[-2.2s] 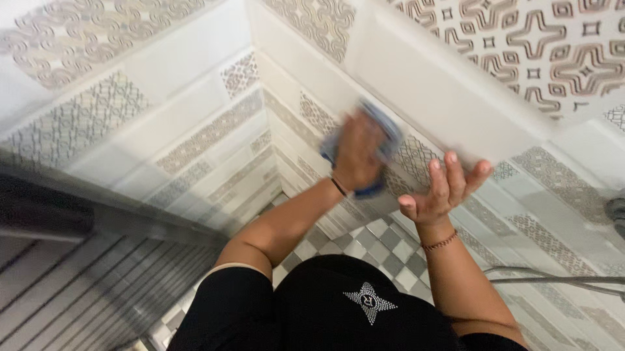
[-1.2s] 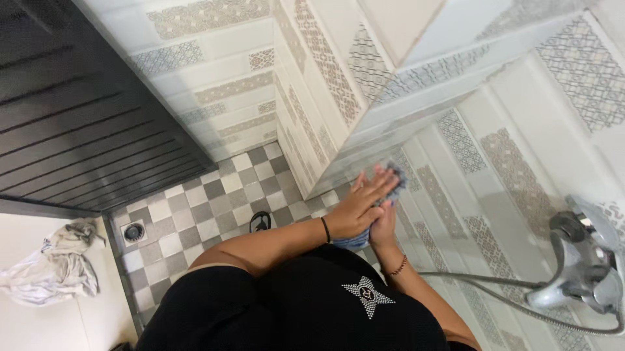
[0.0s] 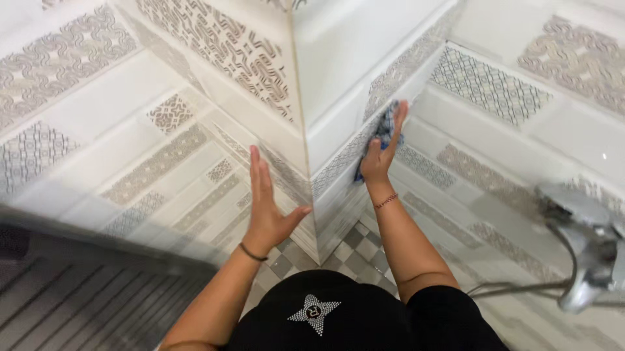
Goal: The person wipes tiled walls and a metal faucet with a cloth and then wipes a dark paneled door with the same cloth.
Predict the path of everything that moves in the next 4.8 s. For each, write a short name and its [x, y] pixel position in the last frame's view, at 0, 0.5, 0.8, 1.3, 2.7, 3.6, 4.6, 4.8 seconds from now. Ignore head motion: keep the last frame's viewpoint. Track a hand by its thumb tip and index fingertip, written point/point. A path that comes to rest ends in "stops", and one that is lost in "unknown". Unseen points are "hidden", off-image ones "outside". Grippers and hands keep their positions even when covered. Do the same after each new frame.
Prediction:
blue and gray striped cloth: [384, 135] [382, 102] [442, 34] [451, 36] [437, 27] hidden outside outside
left hand: [314, 207]/[264, 159] [334, 165]/[287, 144] [331, 171]/[285, 149] [332, 172]/[291, 150] [334, 176]/[306, 158] [339, 171]/[309, 151] [335, 165]/[301, 146] [335, 166]/[303, 147]
right hand: [376, 140]/[403, 111] [351, 130]/[360, 86] [401, 50]/outside [430, 28]/outside outside unknown

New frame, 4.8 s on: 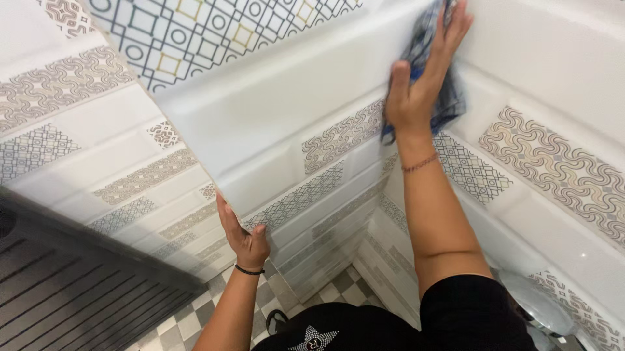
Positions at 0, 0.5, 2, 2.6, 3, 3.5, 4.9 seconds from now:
blue and gray striped cloth: [430, 73] [398, 77] [230, 150] [362, 152] [378, 133] [322, 188] [381, 153]
left hand: [263, 224]/[229, 204] [265, 229]/[232, 208] [260, 225]/[227, 204] [261, 225]/[228, 204] [265, 227]/[231, 207] [265, 229]/[231, 208] [253, 233]/[235, 205]
right hand: [396, 68]/[439, 23] [363, 72]/[416, 24] [193, 176]/[182, 123] [328, 158]/[364, 124] [345, 136]/[366, 102] [291, 212]/[297, 178] [365, 153]/[392, 132]

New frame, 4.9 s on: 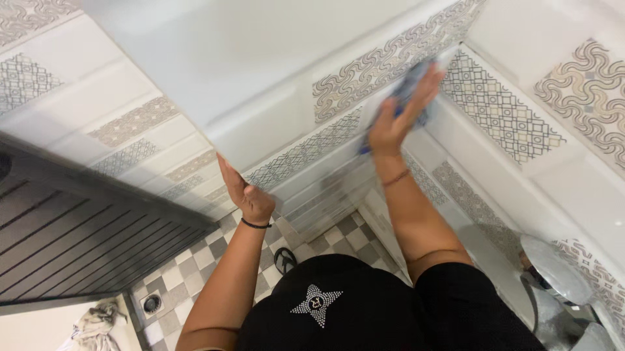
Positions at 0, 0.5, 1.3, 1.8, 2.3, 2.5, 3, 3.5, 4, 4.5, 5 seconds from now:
blue and gray striped cloth: [405, 102] [387, 123] [288, 201] [308, 177] [395, 127] [383, 139] [391, 136] [376, 135] [367, 119] [364, 115] [313, 129]
left hand: [251, 189]/[230, 157] [259, 189]/[236, 150] [244, 210]/[226, 178] [204, 216]/[190, 177] [260, 219]/[235, 177] [284, 215]/[254, 175] [292, 208]/[247, 173] [296, 209]/[247, 175] [295, 217]/[249, 172] [289, 219]/[247, 177] [288, 213]/[246, 170]
right hand: [386, 102]/[423, 77] [354, 137]/[378, 106] [271, 202]/[302, 184] [309, 165]/[349, 155] [413, 107]/[432, 103] [392, 124]/[419, 114] [386, 131]/[416, 116] [347, 147]/[378, 116] [328, 138]/[365, 101] [325, 124]/[349, 85] [262, 154]/[248, 124]

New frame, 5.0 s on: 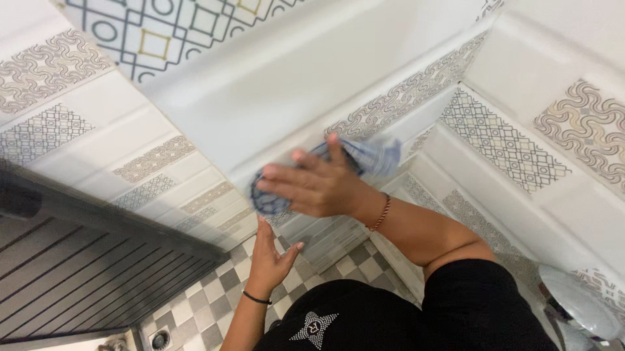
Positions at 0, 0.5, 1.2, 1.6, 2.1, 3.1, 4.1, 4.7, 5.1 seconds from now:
blue and gray striped cloth: [322, 171] [460, 52] [345, 159] [154, 257] [219, 161] [171, 84] [168, 69] [221, 96] [179, 51]
left hand: [303, 245]/[263, 207] [309, 249]/[268, 214] [269, 273]/[246, 224] [206, 274]/[155, 253] [244, 178]/[231, 157] [159, 45]/[154, 20] [228, 74]/[207, 23] [246, 123]/[248, 87] outside
right hand: [279, 194]/[268, 171] [448, 26]/outside [328, 148]/[364, 105] [155, 265]/[153, 216] [245, 229]/[265, 200] [249, 223]/[278, 191] [250, 216]/[272, 189] [254, 216]/[277, 195] [253, 214]/[277, 189]

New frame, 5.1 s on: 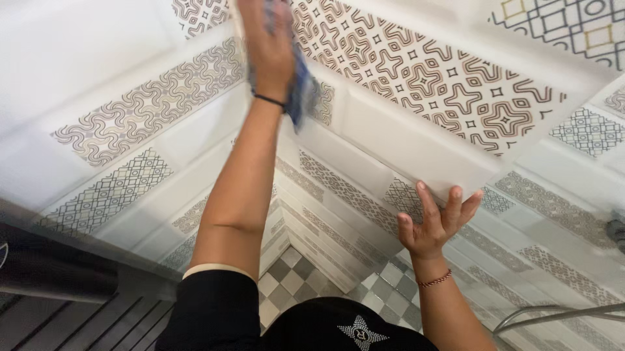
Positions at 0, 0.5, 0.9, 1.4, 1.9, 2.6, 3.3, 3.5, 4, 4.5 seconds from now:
blue and gray striped cloth: [288, 63] [288, 92] [336, 111] [319, 199] [356, 295] outside outside outside outside outside
left hand: [280, 9]/outside [297, 80]/[280, 48] [364, 110]/[355, 78] [324, 187]/[309, 168] [359, 267]/[353, 243] outside outside outside unknown
right hand: [402, 215]/[417, 186] [400, 214]/[414, 186] [402, 215]/[416, 188] [394, 216]/[406, 183] [389, 211]/[399, 182] outside outside outside outside outside

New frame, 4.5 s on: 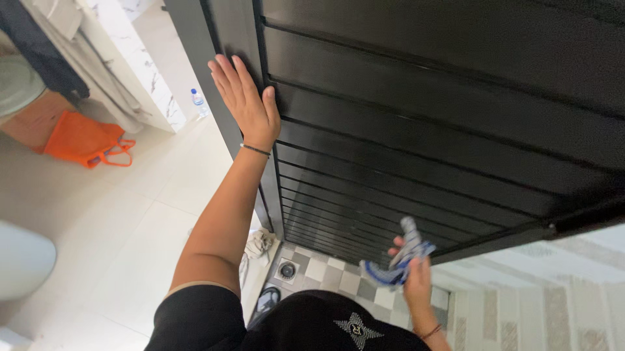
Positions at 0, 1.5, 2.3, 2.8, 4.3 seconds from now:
blue and gray striped cloth: [400, 257] [582, 120] [412, 76] [392, 19] [585, 105]
left hand: [268, 86]/[236, 59] [294, 90]/[294, 70] [287, 88]/[277, 60] [285, 91]/[281, 64] [292, 101]/[286, 73]
right hand: [417, 258]/[410, 238] [596, 95]/outside [368, 72]/[411, 42] [355, 19]/outside outside

